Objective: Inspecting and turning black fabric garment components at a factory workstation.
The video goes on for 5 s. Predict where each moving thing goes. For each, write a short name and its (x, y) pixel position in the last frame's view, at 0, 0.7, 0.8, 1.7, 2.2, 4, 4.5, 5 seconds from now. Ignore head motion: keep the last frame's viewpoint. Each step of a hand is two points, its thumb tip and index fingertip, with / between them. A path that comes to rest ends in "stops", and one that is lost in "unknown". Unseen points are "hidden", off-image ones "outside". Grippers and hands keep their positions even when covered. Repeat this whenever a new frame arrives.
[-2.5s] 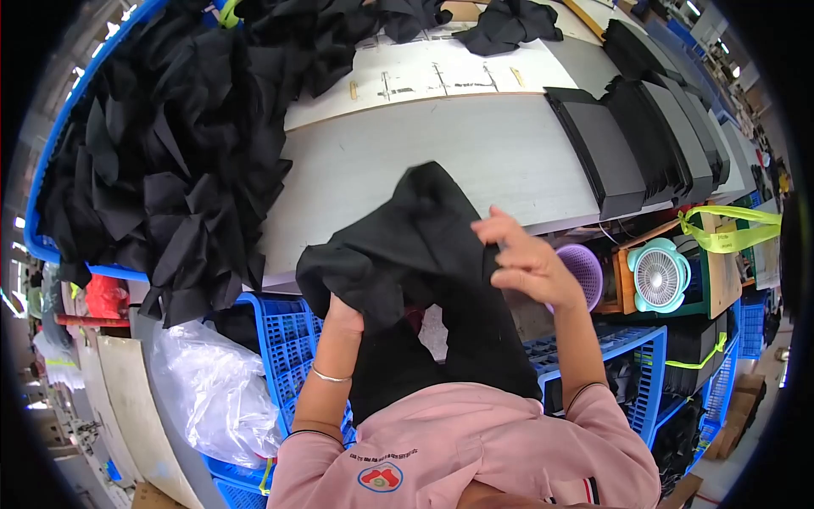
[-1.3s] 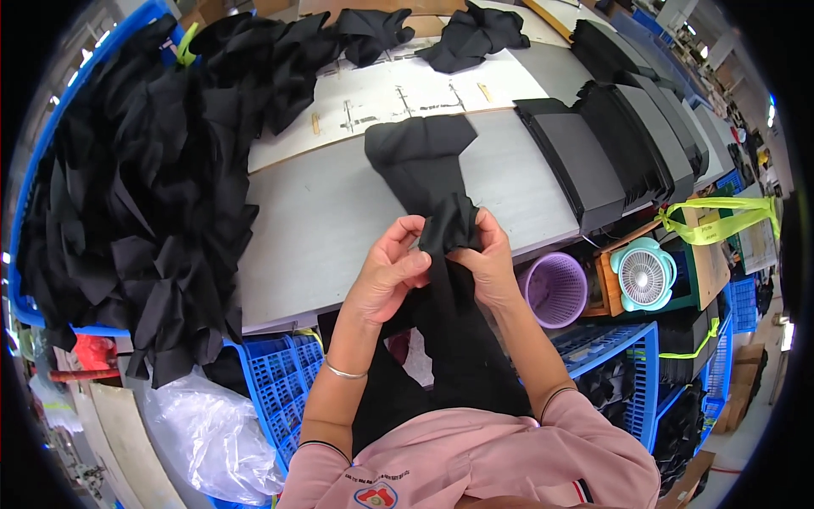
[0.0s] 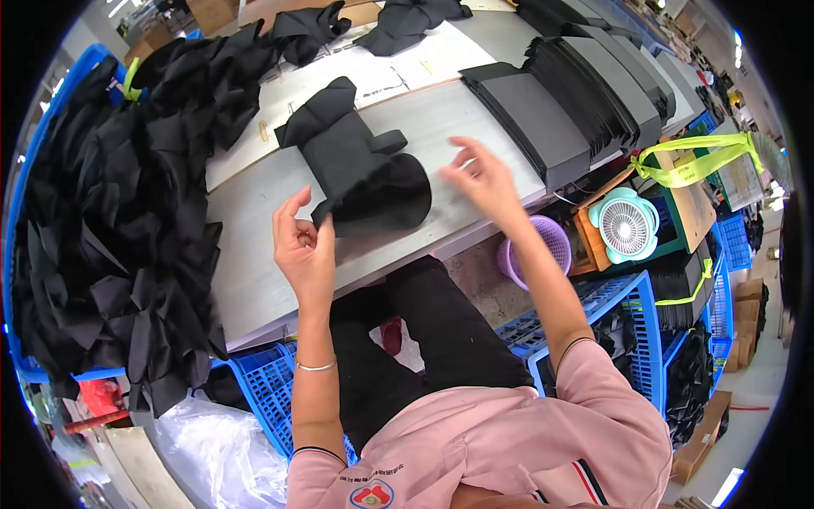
black fabric sleeve with loop: (354, 163) (350, 173) (350, 173) (350, 173) (344, 159) (419, 231) (402, 238) (394, 235)
dark grey stiffener panel: (534, 121) (506, 174) (479, 212) (440, 271) (412, 252) (457, 309) (457, 305) (437, 301)
left hand: (328, 222)/(311, 194) (418, 282)/(430, 260) (441, 280)/(453, 261) (406, 272)/(370, 244) (344, 207)/(343, 184) (421, 299)/(420, 259) (427, 303)/(420, 261) (417, 297)/(407, 256)
right hand: (443, 176)/(456, 143) (514, 223)/(513, 216) (495, 271)/(492, 252) (474, 308)/(477, 273) (457, 298)/(453, 260) (468, 243)/(439, 219) (451, 242)/(432, 234) (435, 238)/(418, 229)

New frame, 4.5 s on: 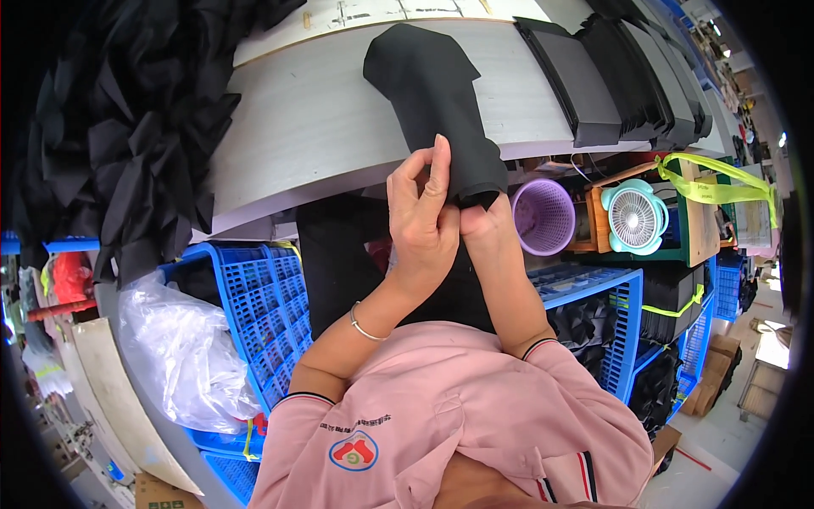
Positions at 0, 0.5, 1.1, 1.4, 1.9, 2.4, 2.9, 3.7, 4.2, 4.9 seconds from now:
black fabric sleeve with loop: (439, 112) (434, 103) (439, 91) (422, 92) (424, 91) (411, 99) (394, 167) (502, 260) hidden hidden
dark grey stiffener panel: (477, 199) (460, 187) (422, 180) hidden hidden hidden hidden hidden hidden hidden
left hand: (441, 201)/(449, 144) (431, 192)/(437, 136) (411, 185)/(391, 128) (375, 181)/(375, 157) (425, 197)/(432, 194) (400, 199)/(384, 182) (363, 191)/(372, 178) (437, 224)/(446, 207) (412, 211)/(417, 200) (302, 43)/(284, 30)
right hand: (478, 146)/(460, 136) (466, 133)/(449, 123) (446, 126)/(435, 108) (419, 141)/(418, 131) (406, 176)/(396, 142) (392, 183)/(397, 169) (411, 267)/(417, 259) (522, 251)/(518, 239) (636, 333)/(637, 338) (483, 251)/(482, 229)

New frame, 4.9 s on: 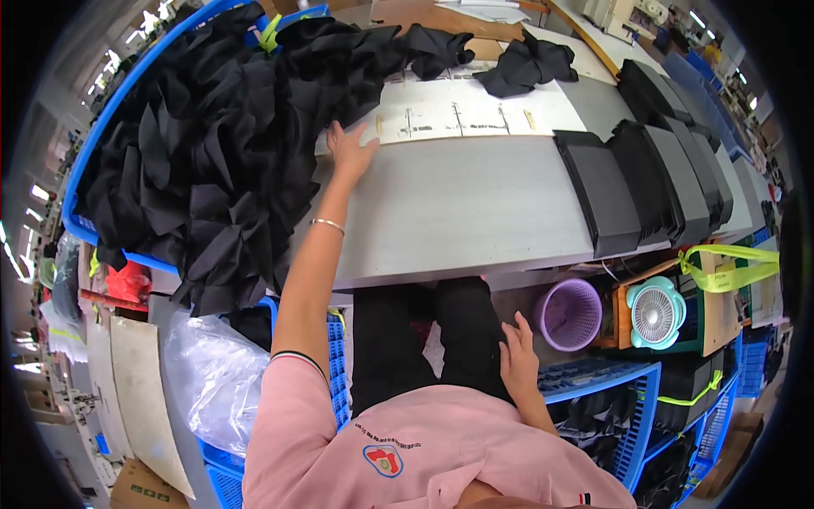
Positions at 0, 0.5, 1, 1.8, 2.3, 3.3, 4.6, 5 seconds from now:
black fabric sleeve with loop: hidden (345, 101) (431, 133) (471, 186) (475, 186) (513, 276) (487, 250) (424, 252)
left hand: (376, 142)/(362, 126) (380, 139)/(366, 125) (402, 180)/(406, 171) (455, 204)/(455, 196) (472, 212)/(478, 205) (492, 259)/(482, 225) (444, 242)/(453, 237) (387, 174)/(397, 179)
right hand: (505, 345)/(507, 327) (498, 303)/(499, 282) (486, 298)/(492, 274) (466, 247)/(461, 229) (466, 240)/(468, 232) (504, 212)/(514, 192) (461, 250)/(455, 238) (465, 341)/(453, 330)

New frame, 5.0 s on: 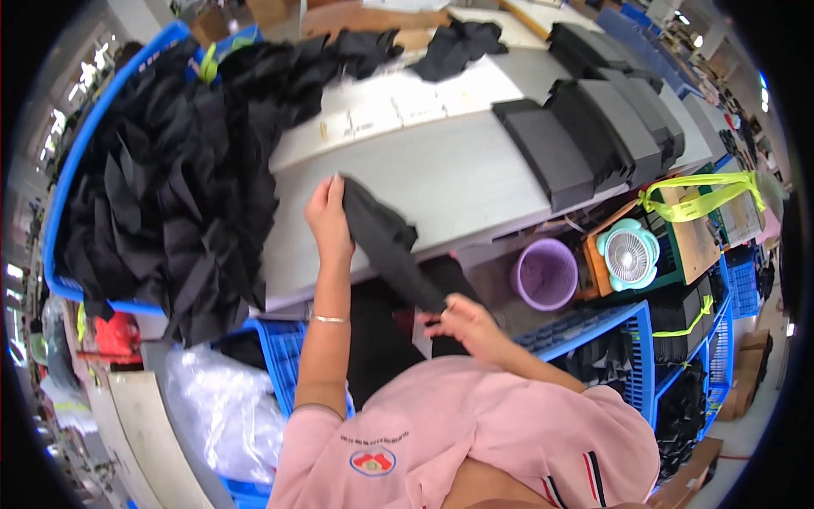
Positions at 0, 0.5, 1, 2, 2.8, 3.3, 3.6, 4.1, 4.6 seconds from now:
black fabric sleeve with loop: (385, 242) (433, 278) (429, 295) (371, 299) (387, 300) (385, 286) (393, 289) (400, 298) (388, 211)
left hand: (337, 178)/(347, 181) (425, 244)/(424, 239) (394, 259)/(412, 262) (377, 253)/(384, 228) (381, 289)/(388, 267) (410, 276)/(408, 245) (400, 267)/(400, 243) (395, 294)/(397, 276) (356, 251)/(366, 233)
right hand: (443, 316)/(429, 308) (439, 244)/(447, 210) (439, 251)/(438, 239) (454, 273)/(454, 266) (454, 258)/(443, 264) (438, 264)/(452, 223) (440, 259)/(438, 250) (438, 263)/(445, 243) (461, 205)/(460, 196)

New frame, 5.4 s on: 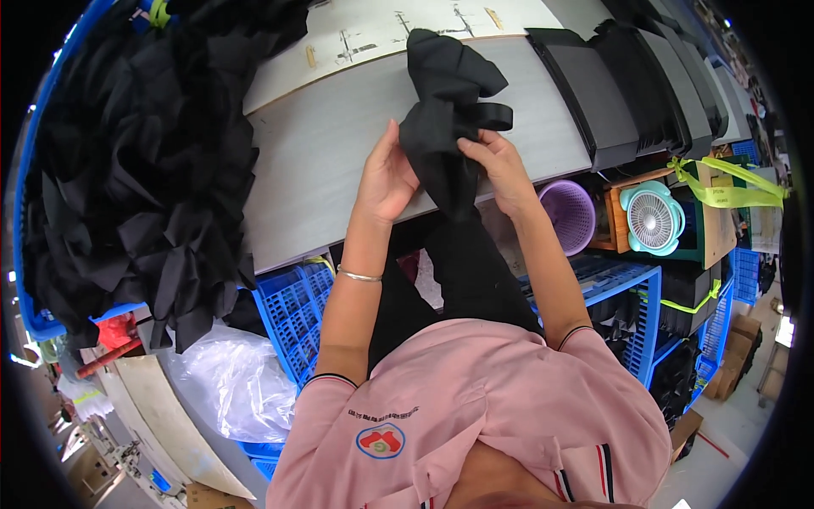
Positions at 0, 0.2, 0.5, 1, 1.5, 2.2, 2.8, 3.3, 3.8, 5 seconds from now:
black fabric sleeve with loop: (445, 121) (439, 123) (438, 129) (413, 115) (403, 110) (413, 109) (408, 106) (408, 106) (408, 106) (466, 128)
dark grey stiffener panel: (591, 95) (591, 95) (591, 95) (591, 95) (591, 95) (591, 95) (590, 85) (504, 210) (466, 230) (484, 237)
left hand: (389, 121)/(422, 118) (392, 135)/(424, 126) (419, 154)/(411, 143) (392, 151)/(384, 151) (400, 165)/(368, 136) (391, 129)/(390, 119) (444, 191)/(431, 164) (485, 247)/(523, 232) (481, 234)/(494, 219) (464, 251)/(468, 200)
right hand: (458, 144)/(453, 138) (468, 137)/(459, 131) (492, 146)/(460, 138) (473, 138)/(480, 142) (434, 152)/(451, 156) (466, 138)/(483, 144) (595, 113)/(598, 112) (513, 280)/(515, 266) (498, 278)/(509, 242) (484, 175)/(484, 146)

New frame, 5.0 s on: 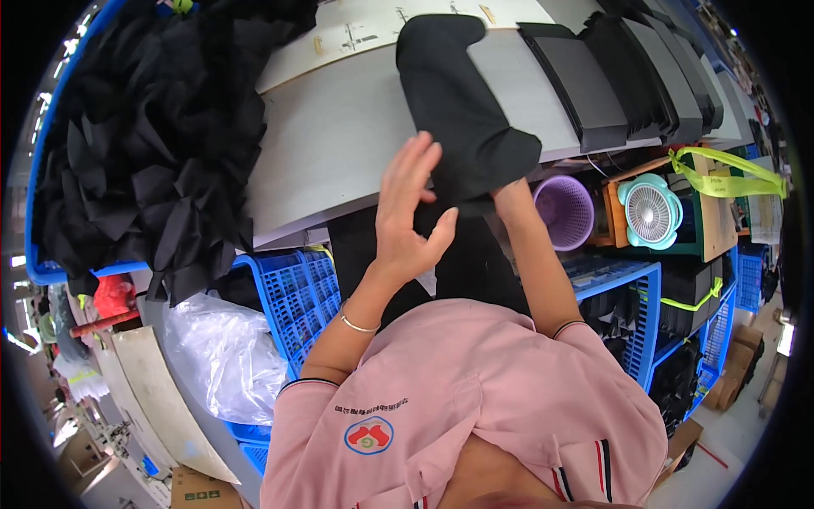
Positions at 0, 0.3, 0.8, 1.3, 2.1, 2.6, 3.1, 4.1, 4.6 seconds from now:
black fabric sleeve with loop: (458, 108) (466, 109) (461, 123) (462, 114) (430, 123) (441, 145) (428, 161) (441, 219) (451, 241)
left hand: (451, 210)/(452, 157) (455, 192)/(429, 135) (455, 202)/(449, 140) (451, 205)/(426, 145) (451, 212)/(459, 209) (442, 240)/(443, 227) (424, 161)/(419, 124) (394, 244)/(395, 225) (395, 255)/(407, 235)
right hand: (472, 146)/(474, 122) (498, 137)/(477, 123) (496, 148)/(463, 134) (485, 138)/(462, 130) (418, 192)/(421, 188) (421, 212)/(429, 198) (430, 254)/(429, 231) (513, 191)/(513, 196) (518, 210)/(520, 200)

